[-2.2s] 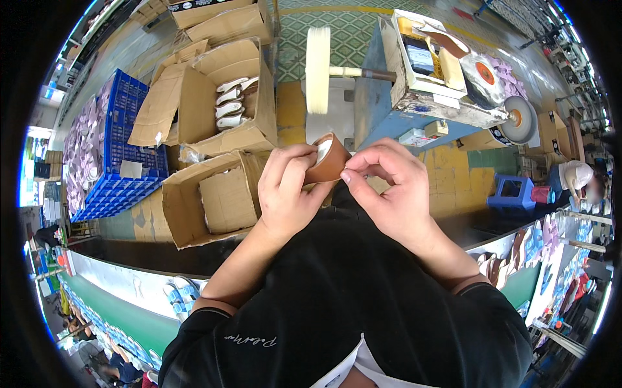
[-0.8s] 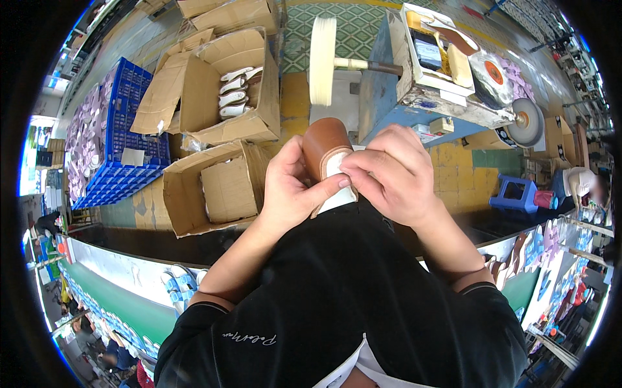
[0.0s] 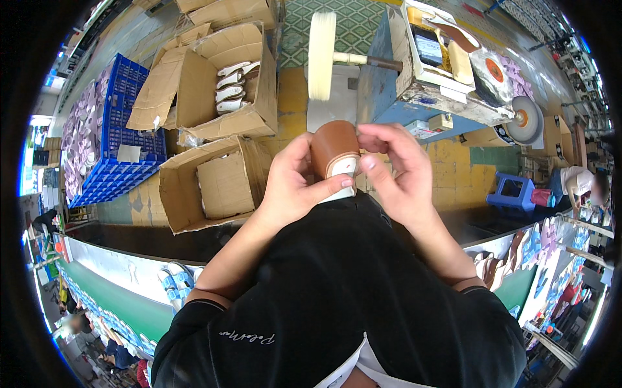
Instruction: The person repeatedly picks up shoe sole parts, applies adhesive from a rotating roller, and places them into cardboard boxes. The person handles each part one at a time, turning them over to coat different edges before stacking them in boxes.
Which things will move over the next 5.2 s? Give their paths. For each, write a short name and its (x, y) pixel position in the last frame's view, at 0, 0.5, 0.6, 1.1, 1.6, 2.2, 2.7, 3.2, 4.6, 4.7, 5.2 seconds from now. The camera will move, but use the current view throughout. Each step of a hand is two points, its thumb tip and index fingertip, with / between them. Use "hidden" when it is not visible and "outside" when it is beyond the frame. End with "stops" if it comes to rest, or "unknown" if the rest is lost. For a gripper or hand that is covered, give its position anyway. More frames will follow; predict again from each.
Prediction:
brown and white shoe heel part: (335, 157) (340, 170) (339, 171) (341, 159) (337, 152) (320, 136) (327, 123) (326, 119) (330, 118) (333, 122) (334, 131)
left hand: (348, 179)/(336, 150) (347, 179)/(334, 154) (347, 180)/(332, 154) (355, 184)/(338, 153) (328, 162)/(329, 135) (314, 130)/(312, 128) (322, 117)/(319, 119) (322, 116)/(318, 116) (342, 136)/(325, 106) (336, 136)/(320, 109) (330, 128)/(326, 126)
right hand: (361, 158)/(363, 127) (350, 178)/(352, 135) (348, 179)/(351, 135) (352, 181)/(356, 128) (351, 160)/(347, 125) (324, 144)/(327, 123) (329, 129)/(332, 112) (332, 125)/(334, 107) (336, 137)/(345, 102) (336, 137)/(344, 104) (322, 146)/(334, 139)

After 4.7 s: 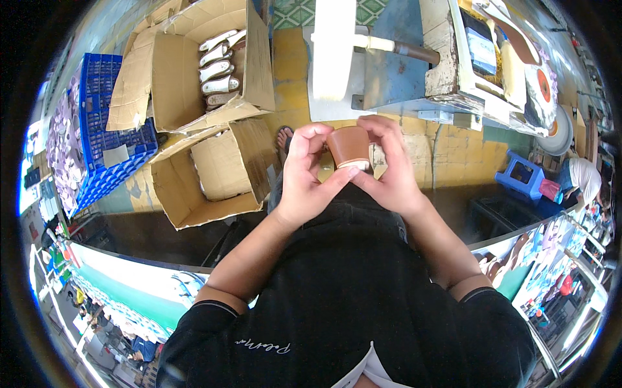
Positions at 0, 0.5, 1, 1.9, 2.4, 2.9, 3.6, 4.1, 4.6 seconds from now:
brown and white shoe heel part: (349, 147) (345, 132) (340, 121) (345, 119) (339, 119) (341, 120) (345, 114) (351, 145) (359, 175)
left hand: (353, 170)/(332, 129) (341, 132)/(335, 124) (337, 118)/(341, 113) (339, 115)/(341, 110) (337, 110)/(340, 111) (336, 120)/(336, 106) (338, 120)/(337, 102) (342, 178)/(332, 124) (346, 206)/(339, 148)
right hand: (351, 163)/(365, 122) (331, 152)/(345, 140) (340, 133)/(351, 111) (342, 132)/(357, 109) (342, 117)/(349, 110) (342, 131)/(354, 107) (343, 130)/(358, 98) (343, 174)/(370, 128) (348, 203)/(389, 152)

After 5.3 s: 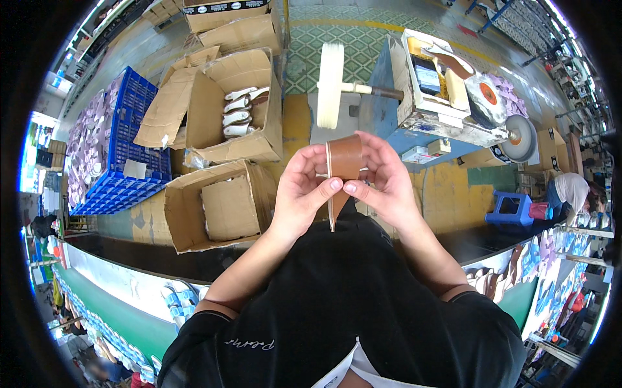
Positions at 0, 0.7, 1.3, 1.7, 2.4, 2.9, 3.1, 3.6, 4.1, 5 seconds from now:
brown and white shoe heel part: (343, 167) (335, 167) (332, 149) (334, 147) (332, 147) (335, 137) (336, 134) (336, 145) (329, 155) (330, 146)
left hand: (339, 179)/(329, 149) (334, 161)/(335, 147) (330, 140)/(336, 145) (332, 140)/(338, 141) (330, 141)/(336, 141) (332, 141)/(333, 128) (332, 148)/(327, 117) (334, 150)/(332, 130) (329, 137)/(336, 142) (330, 146)/(330, 140)
right hand: (344, 185)/(358, 134) (338, 177)/(343, 148) (332, 147)/(338, 144) (332, 150)/(341, 140) (331, 150)/(339, 140) (331, 153)/(344, 122) (332, 160)/(349, 112) (334, 161)/(346, 130) (335, 141)/(335, 144) (332, 149)/(336, 140)

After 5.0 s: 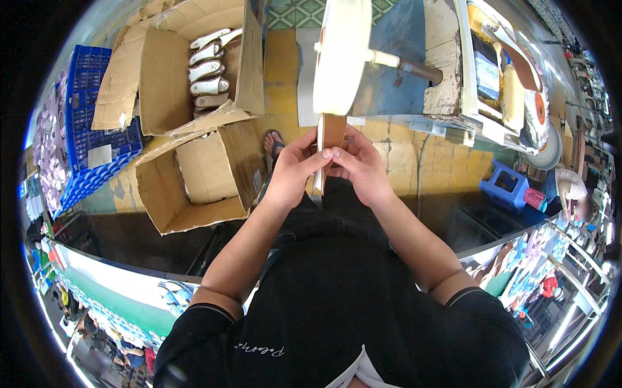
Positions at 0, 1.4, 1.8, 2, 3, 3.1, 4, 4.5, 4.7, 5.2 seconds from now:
brown and white shoe heel part: (330, 140) (402, 313) (401, 324) (401, 326) (362, 257) (363, 252) (310, 214) (320, 230) (308, 241) (314, 207)
brown and white shoe heel part: (521, 66) (521, 66) (521, 66) (521, 66) hidden hidden (513, 53) (356, 237) (336, 261) (305, 224)
left hand: (331, 150)/(331, 129) (353, 310)/(400, 333) (349, 310)/(396, 340) (348, 310)/(395, 342) (347, 272)/(342, 235) (347, 269)/(341, 238) (270, 196)/(306, 171) (294, 168)/(336, 171) (307, 192)/(348, 193) (311, 235)/(316, 189)
right hand: (333, 149)/(337, 123) (372, 299)/(425, 308) (366, 319)/(415, 330) (365, 322)/(412, 334) (366, 282)/(381, 237) (363, 279)/(379, 224) (500, 57)/(537, 50) (408, 203)/(398, 185) (367, 242)/(329, 240) (486, 85)/(490, 73)

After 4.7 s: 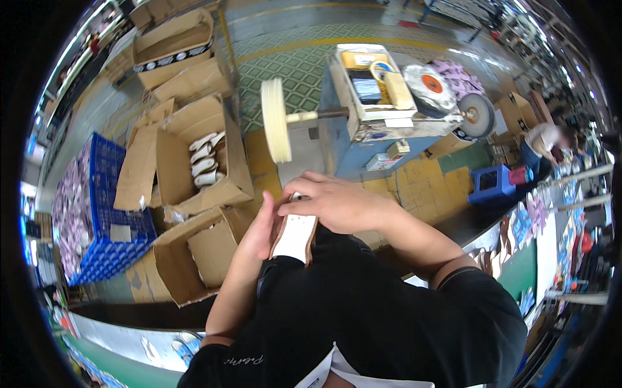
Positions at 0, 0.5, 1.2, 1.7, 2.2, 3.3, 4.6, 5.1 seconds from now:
brown and white shoe heel part: (282, 236) (279, 207) (272, 202) (270, 213) (278, 211) (281, 213) stops
brown and white shoe heel part: (296, 231) (275, 216) (269, 218) (267, 225) (274, 224) (277, 226) stops
left hand: (268, 191)/(302, 197) (279, 222)/(280, 200) (273, 217)/(269, 190) (272, 223)/(265, 198) (277, 222)/(271, 198) (280, 224)/(273, 201) stops
right hand: (315, 212)/(282, 207) (372, 95)/(371, 86) (388, 88)/(387, 83) (386, 81)/(385, 77) (398, 72)/(397, 67) (397, 68)/(393, 64) stops

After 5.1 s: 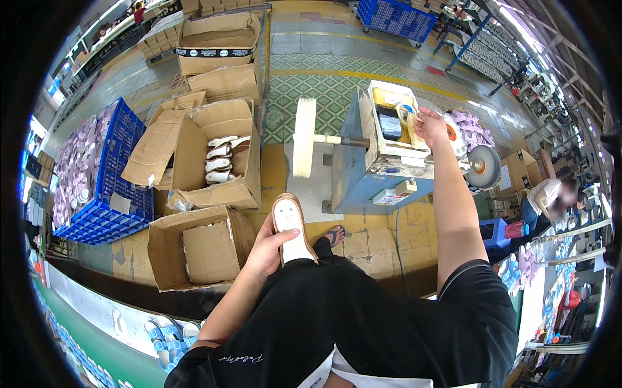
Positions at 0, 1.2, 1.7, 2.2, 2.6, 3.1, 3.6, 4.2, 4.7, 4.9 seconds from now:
brown and white shoe heel part: (296, 223) (296, 223) (295, 223) (288, 203) (292, 215) (296, 229) (288, 235) (297, 233) stops
brown and white shoe heel part: (293, 231) (292, 231) (292, 231) (300, 227) (307, 229) (314, 229) (301, 230) stops
left hand: (295, 231)/(290, 209) (295, 231)/(290, 209) (295, 230)/(290, 208) (306, 229)/(292, 206) (312, 234)/(291, 204) (291, 217)/(309, 202) (279, 228)/(312, 211) (301, 230)/(307, 215) (311, 237)/(306, 213) (310, 233)/(305, 214)
right hand: (418, 113)/(417, 108) (396, 120)/(400, 119) (407, 103)/(407, 105) (330, 208)/(322, 210) (301, 231)/(315, 218) (326, 239)/(309, 214) (314, 232)/(303, 194) (332, 233)/(324, 230) (316, 229)/(305, 228) (315, 229)/(308, 227)

